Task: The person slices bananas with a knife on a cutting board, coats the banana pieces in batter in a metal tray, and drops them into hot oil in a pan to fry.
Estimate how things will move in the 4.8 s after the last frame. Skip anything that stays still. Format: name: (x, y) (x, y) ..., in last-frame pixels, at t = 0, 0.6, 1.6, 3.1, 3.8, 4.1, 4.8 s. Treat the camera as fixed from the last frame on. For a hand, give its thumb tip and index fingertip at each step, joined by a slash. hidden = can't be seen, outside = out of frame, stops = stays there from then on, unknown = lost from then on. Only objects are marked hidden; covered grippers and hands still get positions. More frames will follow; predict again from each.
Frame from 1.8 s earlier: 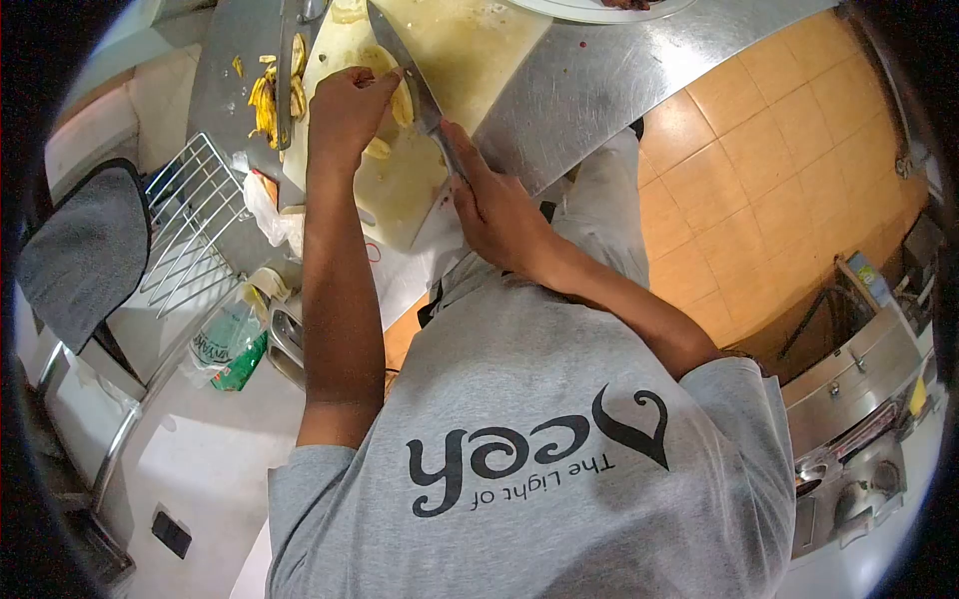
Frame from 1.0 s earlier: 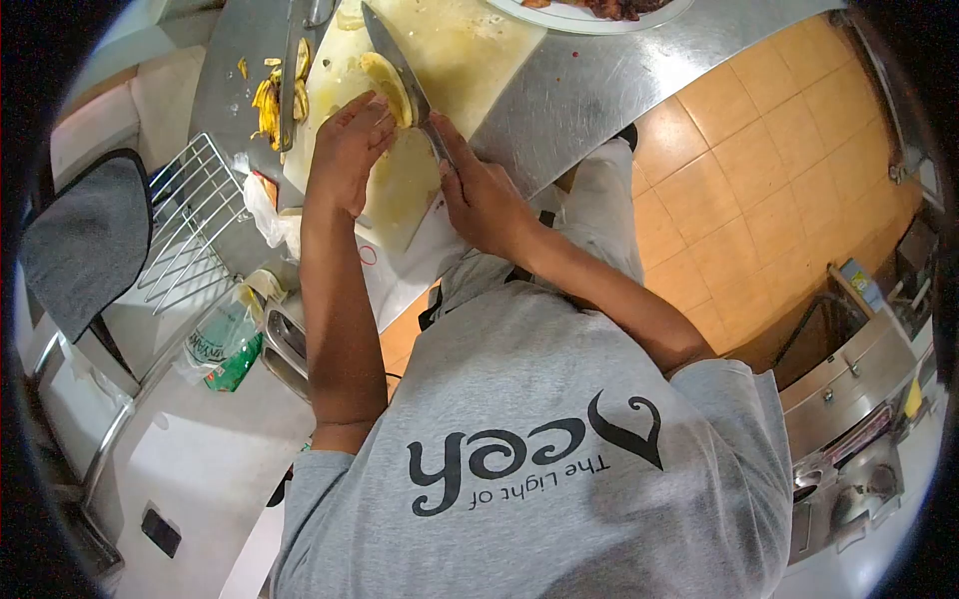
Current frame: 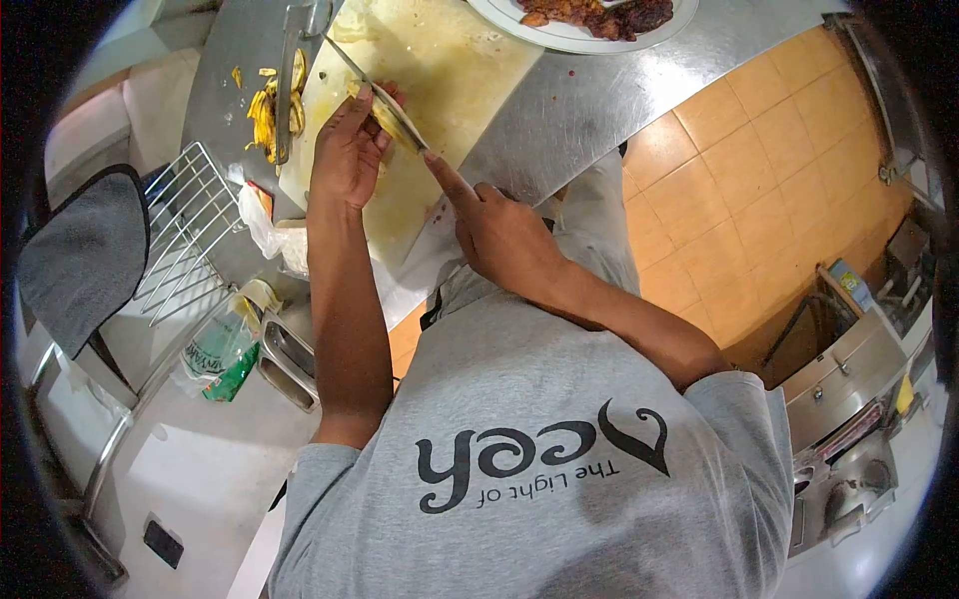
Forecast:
large steel kitchen knife: (402, 123) (400, 110) (376, 92) (375, 94) (430, 98) (450, 84) (418, 93)
peeled banana piece: (390, 118) (395, 99) (388, 93) (367, 121) (356, 136) (365, 124) (379, 124)
left hand: (360, 91)/(382, 88) (357, 87)/(372, 74) (361, 90)/(384, 78) (347, 113)/(357, 106) (355, 136)/(348, 112) (374, 123)/(330, 97) (358, 101)/(329, 85)
right hand: (464, 222)/(439, 155) (488, 206)/(440, 147) (481, 180)/(426, 118) (496, 178)/(428, 138) (498, 145)/(485, 101) (541, 106)/(487, 98) (514, 99)/(506, 144)

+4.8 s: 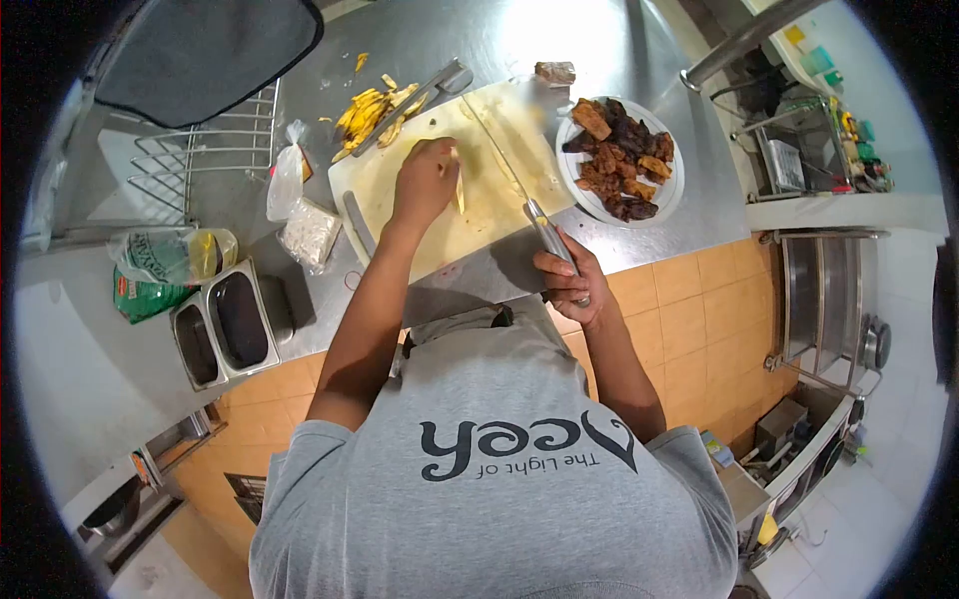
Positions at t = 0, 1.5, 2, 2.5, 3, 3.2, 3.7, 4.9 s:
large steel kitchen knife: (520, 189) (570, 249) (550, 198) (540, 180) (525, 180) stops
peeled banana piece: (458, 186) (466, 193) (496, 171) (501, 170) (502, 168) stops
left hand: (460, 162)/(448, 136) (489, 160)/(473, 140) (487, 151)/(493, 133) (491, 178)/(485, 149) (504, 186)/(487, 153) (506, 187)/(490, 153) stops
right hand: (564, 225)/(553, 246) (587, 259)/(576, 235) (570, 253)/(570, 223) (553, 235)/(561, 198) (536, 232)/(544, 193) (534, 233)/(544, 192) (532, 234)/(541, 195) (521, 236)/(533, 196)

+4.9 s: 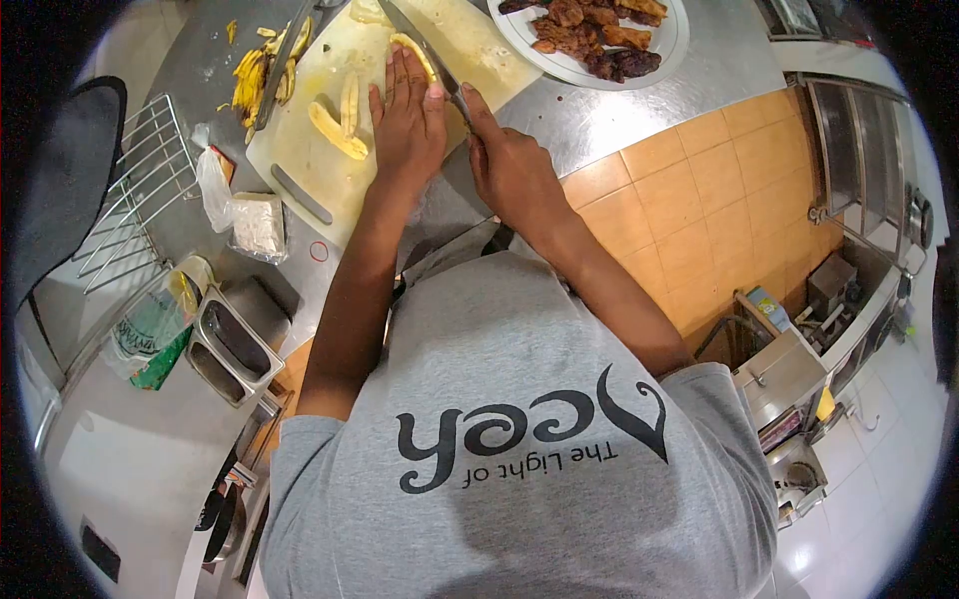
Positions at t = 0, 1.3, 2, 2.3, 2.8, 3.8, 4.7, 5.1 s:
large steel kitchen knife: (441, 67) (413, 79) (432, 76) (438, 69) (436, 69) (431, 116) (452, 34) (460, 25)
peeled banana piece: (418, 55) (410, 76) (407, 76) (368, 72) (371, 107) (371, 107) (371, 107) (372, 90)
narrow banana slice: hidden hidden (414, 49) (411, 47) (406, 43) (430, 148) (395, 98) (395, 98)
left hand: (437, 87)/(408, 49) (419, 126)/(394, 85) (411, 94)/(397, 86) (346, 94)/(349, 87) (312, 145)/(322, 149) (390, 168)/(408, 148) (338, 75)/(310, 57) (387, 108)/(310, 81)
right hand: (473, 141)/(470, 86) (451, 177)/(445, 117) (483, 152)/(482, 90) (505, 143)/(495, 82) (522, 153)/(496, 107) (516, 238)/(472, 206) (498, 130)/(468, 87) (495, 108)/(468, 63)

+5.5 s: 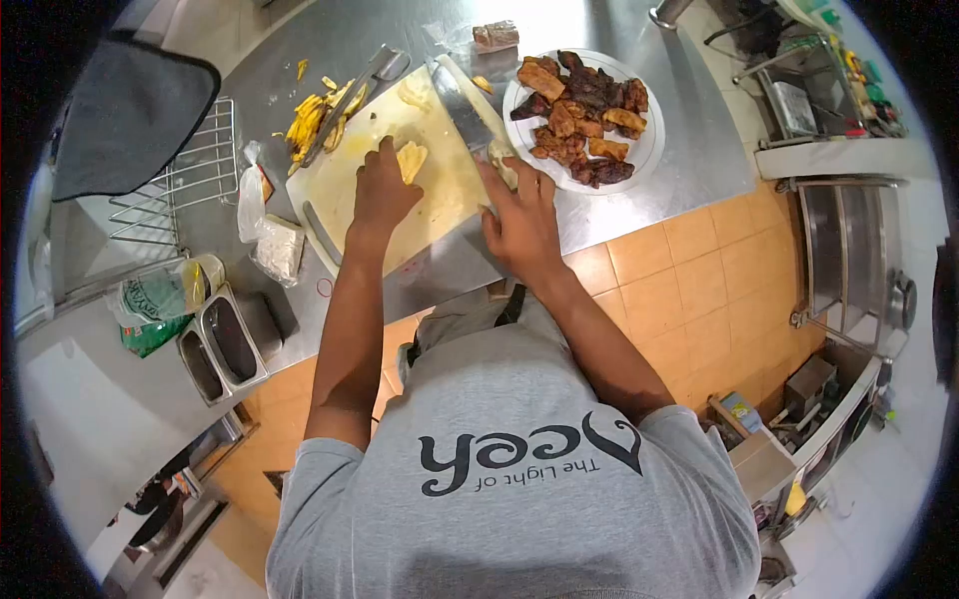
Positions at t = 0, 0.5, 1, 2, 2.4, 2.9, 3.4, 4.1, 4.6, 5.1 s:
peeled banana piece: (409, 160) (400, 190) (400, 195) (389, 237) (636, 401) (701, 510) (734, 524) (759, 528) (739, 532) (742, 541)
narrow banana slice: (418, 175) (418, 175) (418, 175) (471, 229) (621, 412) (646, 503) (691, 567) (738, 526) stops
long banana slice: (381, 196) (395, 205) (397, 215) (392, 248) (632, 414) (698, 519) (732, 531) (761, 533) (743, 535) (741, 539)
wide banana slice: (395, 170) (403, 173) (402, 173) (383, 224) (655, 404) (710, 521) (740, 536) (762, 542) (740, 546) (736, 558)
left hand: (411, 189)/(388, 138) (404, 183)/(394, 165) (398, 188)/(388, 175) (360, 212)/(388, 194) (653, 381)/(667, 379) (716, 508)/(712, 507) (746, 524)/(740, 522) (758, 536)/(756, 533) (738, 536)/(740, 531) (740, 543)/(740, 539)
right hand: (494, 210)/(484, 164) (522, 243)/(515, 198) (452, 171)/(448, 155) (457, 232)/(466, 197) (651, 422)/(643, 418) (663, 525)/(664, 515) (696, 579)/(707, 581) (663, 581)/(659, 583) outside (610, 583)/(606, 593)

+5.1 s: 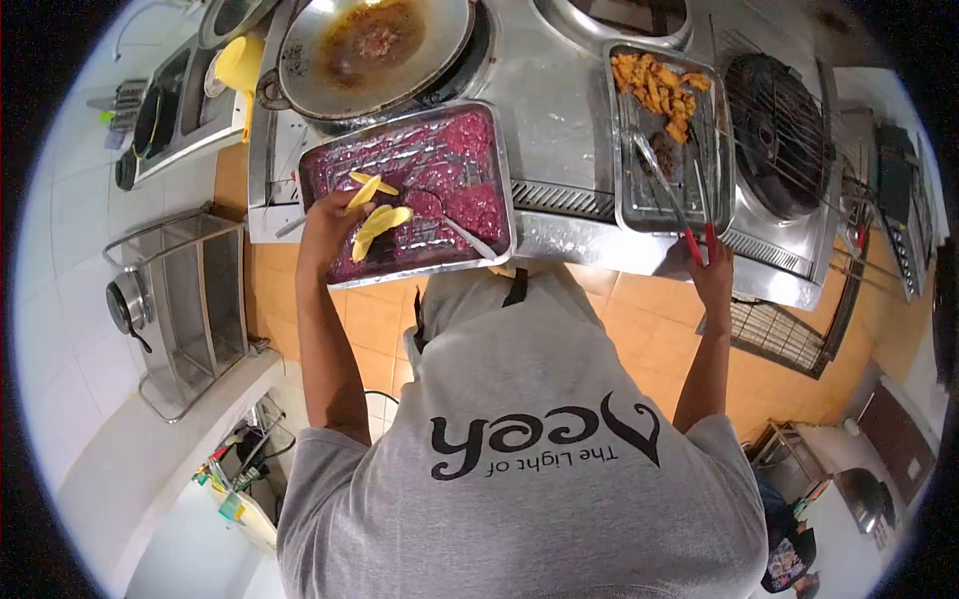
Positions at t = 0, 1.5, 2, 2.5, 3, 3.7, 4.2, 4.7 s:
peeled banana piece: (364, 195) (376, 209) (375, 212) (363, 221) (370, 234) (375, 244) (378, 233) (373, 217)
long banana slice: (367, 237) hidden (371, 224) (365, 242) (384, 238) (397, 238) stops
red-handled metal tongs: (679, 202) (375, 37) (367, 49) (497, 53) (696, 234) (700, 225) (634, 190) (634, 190)
left hand: (370, 207)/(368, 198) (365, 234)/(361, 209) (371, 233)/(363, 203) (354, 235)/(356, 222) (372, 243)/(369, 229) (356, 259)/(351, 249) (380, 252)/(366, 236) (365, 237)/(360, 228)
right hand: (688, 256)/(713, 232) (387, 32)/(412, 59) (376, 42)/(419, 65) (550, 68)/(562, 105) (722, 276)/(708, 268) (709, 270)/(730, 249) (492, 244)/(492, 224) (460, 235)/(467, 223)

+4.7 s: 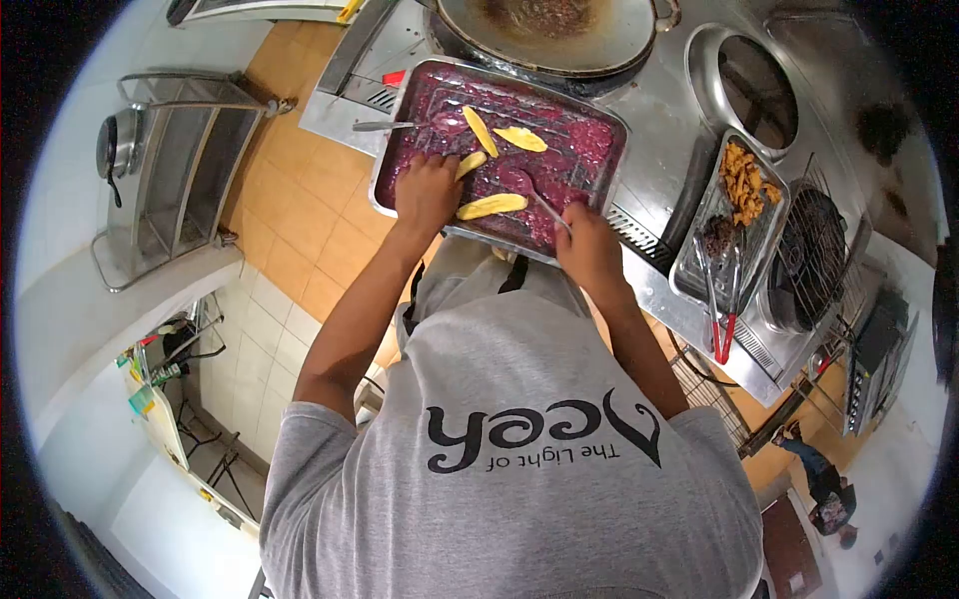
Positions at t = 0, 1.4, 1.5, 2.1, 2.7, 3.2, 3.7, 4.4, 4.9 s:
peeled banana piece: (469, 163) (372, 197) (372, 194) (385, 166) (436, 151) (441, 156) (453, 165) (447, 179) (439, 191)
metal spoon: (539, 201) (452, 213) (454, 213) (501, 160) (477, 139) (498, 162) (497, 136) (474, 136) (465, 147)
left hand: (452, 180)/(451, 168) (361, 197)/(367, 179) (362, 194)/(368, 178) (351, 163)/(382, 148) (376, 144)/(426, 134) (381, 149)/(429, 139) (393, 153)/(443, 147) (394, 162)/(440, 150) (424, 187)/(436, 159)
right hand: (557, 226)/(567, 218) (480, 219)/(465, 207) (478, 216)/(464, 210) (521, 165)/(507, 159) (532, 168)/(496, 147) (540, 162)/(521, 156) (536, 145)/(520, 137) (523, 159)/(485, 139) (518, 160)/(482, 145)

